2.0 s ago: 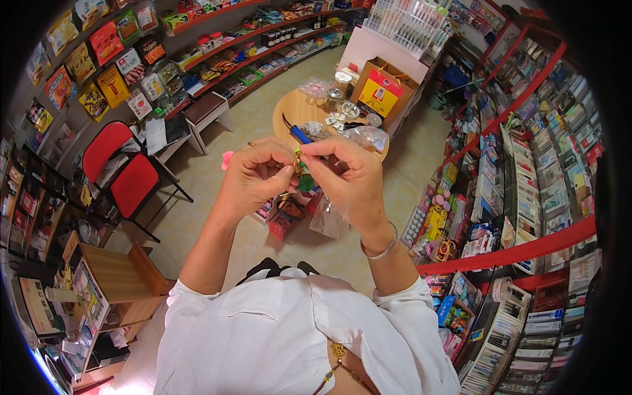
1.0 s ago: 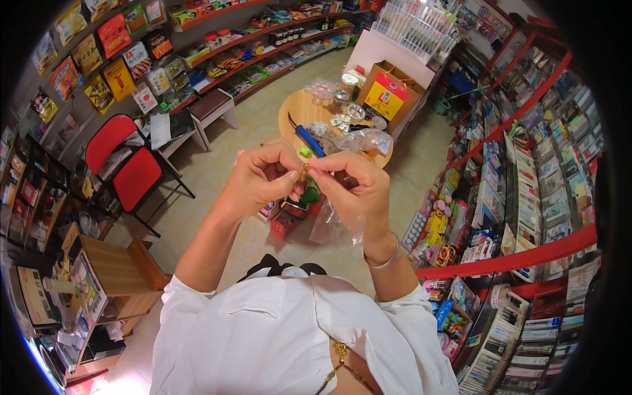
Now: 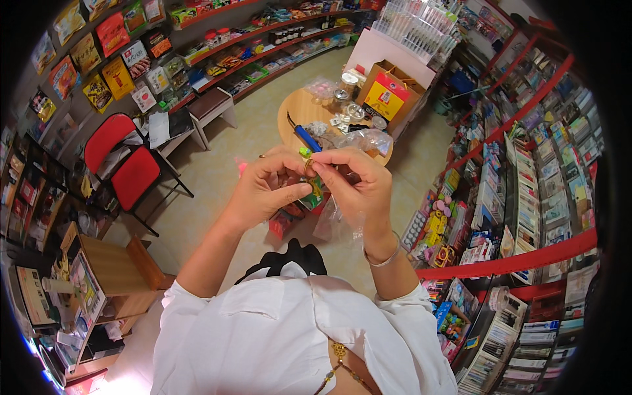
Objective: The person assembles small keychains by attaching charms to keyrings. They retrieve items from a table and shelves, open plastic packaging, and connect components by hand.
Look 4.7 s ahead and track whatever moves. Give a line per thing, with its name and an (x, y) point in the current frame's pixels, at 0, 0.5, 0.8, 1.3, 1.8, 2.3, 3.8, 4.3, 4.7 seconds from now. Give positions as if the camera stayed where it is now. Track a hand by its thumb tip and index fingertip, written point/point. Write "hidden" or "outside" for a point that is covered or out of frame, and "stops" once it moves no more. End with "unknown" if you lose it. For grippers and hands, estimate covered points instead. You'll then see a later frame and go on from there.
keychain bunch with green and pink straps and charms: (308, 184) (300, 184) (301, 186) (302, 187) (267, 183) (245, 203) (285, 194) stops
small clear plastic bag: (337, 223) (334, 226) (334, 229) (328, 227) (310, 226) (293, 237) (324, 229) (325, 232) (322, 226)
left hand: (306, 183)/(308, 175) (307, 186)/(301, 181) (308, 187)/(305, 181) (304, 183)/(306, 176) (289, 191)/(291, 180) (256, 192)/(258, 185) (289, 192)/(291, 183) (291, 190)/(293, 184) (280, 176)/(288, 174)
right hand: (322, 168)/(319, 159) (318, 179)/(318, 171) (320, 172)/(320, 163) (319, 178)/(319, 169) (297, 166)/(297, 159) (268, 187)/(263, 177) (307, 174)/(304, 169) (303, 186)/(302, 180) (315, 187)/(313, 182)

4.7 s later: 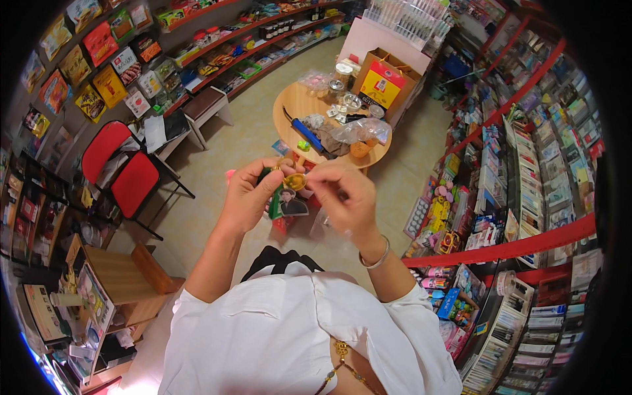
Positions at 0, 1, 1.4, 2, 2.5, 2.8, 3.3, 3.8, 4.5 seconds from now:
keychain bunch with green and pink straps and charms: (285, 192) (292, 172) (253, 132) (228, 107) (248, 106) (248, 114) (231, 137) (226, 143) (224, 137)
small clear plastic bag: (326, 223) (342, 221) (317, 174) (317, 132) (308, 140) (317, 132) (317, 120) (311, 115) (299, 113)
left hand: (279, 174)/(288, 172) (264, 154)/(270, 163) (232, 117)/(241, 118) (214, 98)/(219, 98) (235, 92)/(238, 91) (236, 98)/(239, 97) (217, 124)/(218, 124) (213, 134)/(213, 133) (208, 125)/(212, 125)
right hand: (315, 184)/(314, 179) (336, 192)/(336, 193) (317, 148)/(317, 148) (323, 114)/(323, 115) (319, 128)/(318, 127) (328, 124)/(330, 120) (327, 115)/(329, 113) (324, 115)/(324, 114) (311, 108)/(309, 106)

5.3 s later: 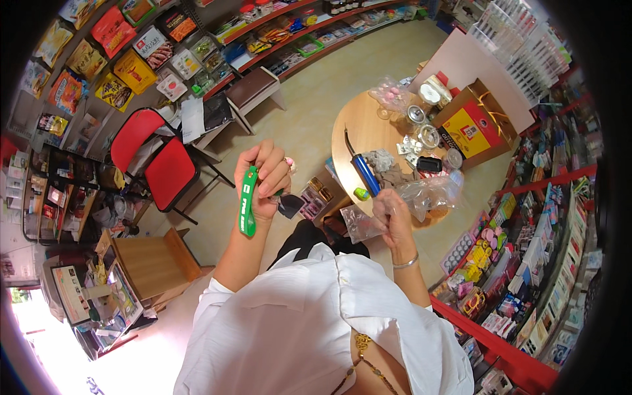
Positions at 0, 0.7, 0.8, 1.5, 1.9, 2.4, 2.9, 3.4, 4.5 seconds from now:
keychain bunch with green and pink straps and charms: (259, 197) (288, 209) (290, 209) (333, 198) (331, 230) (339, 222) (347, 218) (358, 184) (382, 165)
small clear plastic bag: (363, 222) (357, 233) (354, 230) hidden hidden hidden (378, 222) (407, 213) (430, 202)
left hand: (251, 144)/(255, 166) (279, 140)/(317, 160) (288, 141)/(332, 162) (281, 192)/(294, 184) (242, 114)/(342, 191) (306, 155)/(337, 151) (334, 185)/(359, 163) (319, 113)/(362, 118) (357, 176)/(375, 134)
right hand: (387, 194)/(382, 199) (339, 196)/(330, 191) (324, 189)/(315, 182) (345, 177)/(343, 171) (324, 197)/(312, 192) (341, 185)/(333, 181) (359, 182)/(349, 178) (372, 148)/(366, 145) (423, 139)/(417, 134)

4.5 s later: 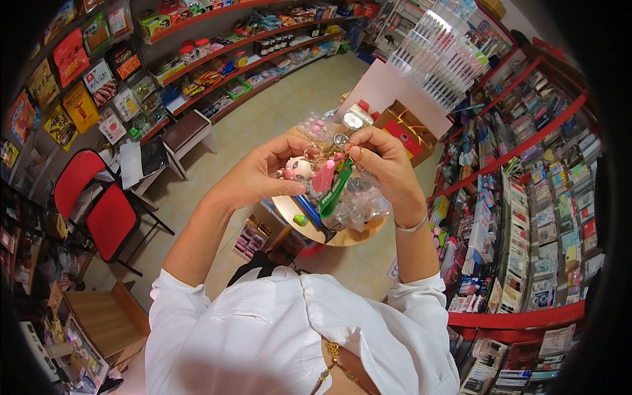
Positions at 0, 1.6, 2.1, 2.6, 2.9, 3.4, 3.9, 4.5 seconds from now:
keychain bunch with green and pink straps and charms: (324, 176) (290, 214) (265, 227) (232, 266) (260, 282) (281, 293) (267, 320) (273, 312)
small clear plastic bag: (367, 197) (333, 216) (302, 222) (286, 255) (332, 266) (376, 256) (386, 229) (373, 200)
left hand: (306, 187)/(315, 152) (273, 186)/(288, 190) (271, 221)/(275, 206) (230, 254)/(228, 243) (260, 271)/(256, 259) (278, 281)/(272, 273) (258, 310)/(251, 302) (264, 302)/(259, 293)
right hand: (353, 150)/(348, 148) (302, 187)/(300, 191) (271, 196)/(269, 199) (271, 232)/(269, 230) (328, 245)/(326, 246) (372, 234)/(371, 229) (392, 201)/(391, 207) (388, 203)/(387, 207)

